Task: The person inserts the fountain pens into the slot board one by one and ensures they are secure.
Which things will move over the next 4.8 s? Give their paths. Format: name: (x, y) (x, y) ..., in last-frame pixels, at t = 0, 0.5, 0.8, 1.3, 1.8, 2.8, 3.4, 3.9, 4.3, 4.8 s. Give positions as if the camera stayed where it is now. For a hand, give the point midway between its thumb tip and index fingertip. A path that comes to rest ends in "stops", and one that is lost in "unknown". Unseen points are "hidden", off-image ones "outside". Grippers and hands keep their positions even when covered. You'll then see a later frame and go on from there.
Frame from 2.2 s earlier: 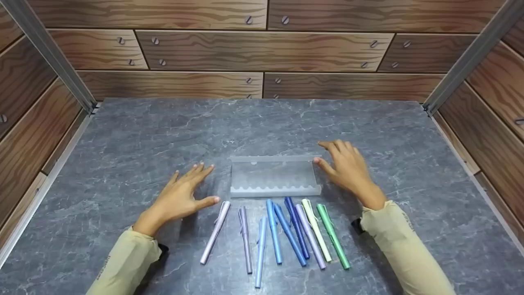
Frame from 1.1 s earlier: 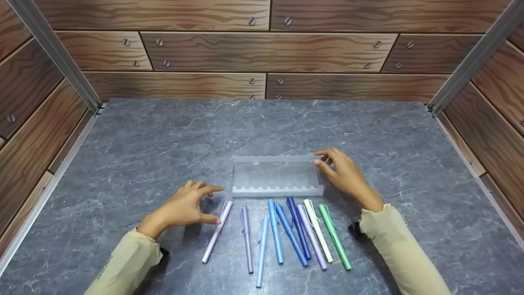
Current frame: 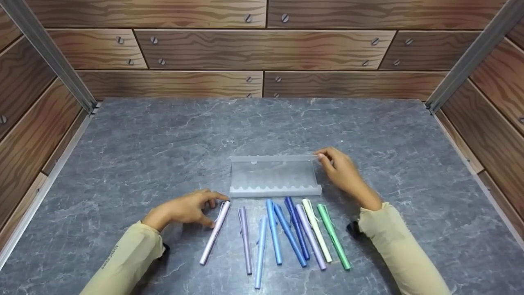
pale lilac fountain pen: (215, 233) (213, 233) (214, 232) (216, 232) (215, 232) (217, 220) (222, 188) (226, 167) (229, 163) (231, 163)
left hand: (230, 215) (231, 216) (233, 215) (234, 217) (231, 217) (231, 204) (228, 175) (230, 155) (233, 152) (237, 153)

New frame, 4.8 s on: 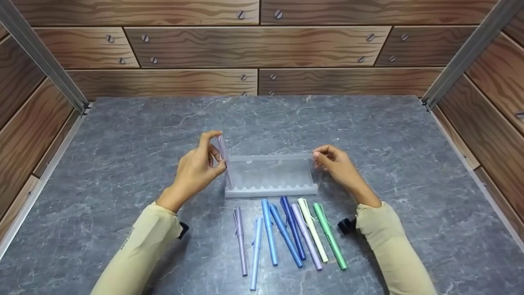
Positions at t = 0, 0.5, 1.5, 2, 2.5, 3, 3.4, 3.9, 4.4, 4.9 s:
left hand: (231, 152) (236, 152) (240, 154) (239, 155) (240, 155) (238, 158) (239, 172) (245, 193) (246, 208) (247, 220)

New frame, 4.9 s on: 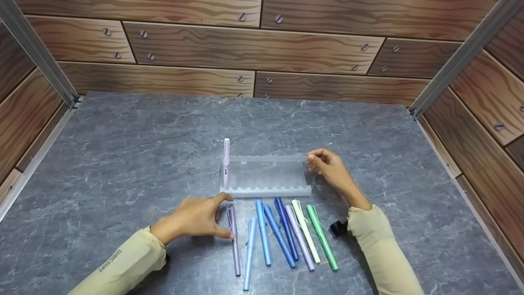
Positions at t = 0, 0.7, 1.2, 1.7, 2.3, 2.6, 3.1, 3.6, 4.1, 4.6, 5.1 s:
dusky purple fountain pen: (235, 241) (235, 240) (233, 240) (227, 231) (228, 223) (231, 210) (231, 196) (229, 181) (229, 173) (231, 167) (236, 164)
left hand: (241, 220) (240, 223) (238, 223) (236, 215) (235, 204) (237, 193) (233, 179) (233, 167) (234, 162) (236, 158) (241, 156)

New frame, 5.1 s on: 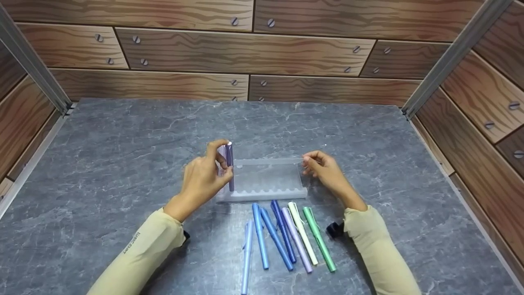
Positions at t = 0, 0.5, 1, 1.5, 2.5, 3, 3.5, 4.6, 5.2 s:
left hand: (237, 160) (240, 160) (241, 160) (240, 161) (247, 172) (253, 199) (257, 223) (254, 235) (254, 235)

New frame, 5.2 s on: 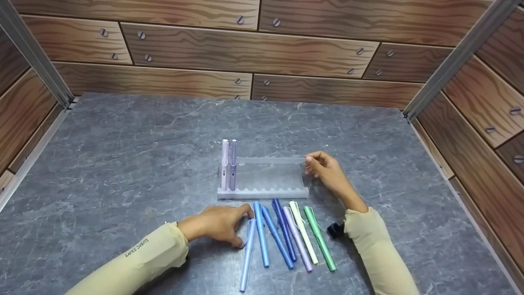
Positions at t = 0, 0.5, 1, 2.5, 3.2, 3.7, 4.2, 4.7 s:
light blue fountain pen: (247, 255) (247, 255) (247, 255) (240, 237) (251, 211) (250, 188) (244, 171) (244, 165)
left hand: (255, 233) (255, 234) (256, 235) (257, 217) (263, 194) (261, 175) (252, 161) (252, 158)

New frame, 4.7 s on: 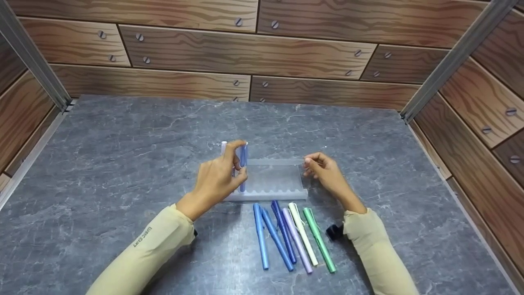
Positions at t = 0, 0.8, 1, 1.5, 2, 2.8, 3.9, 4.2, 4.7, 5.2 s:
left hand: (251, 159) (252, 162) (252, 162) (253, 161) (252, 158) (255, 179) (270, 216) (269, 218) stops

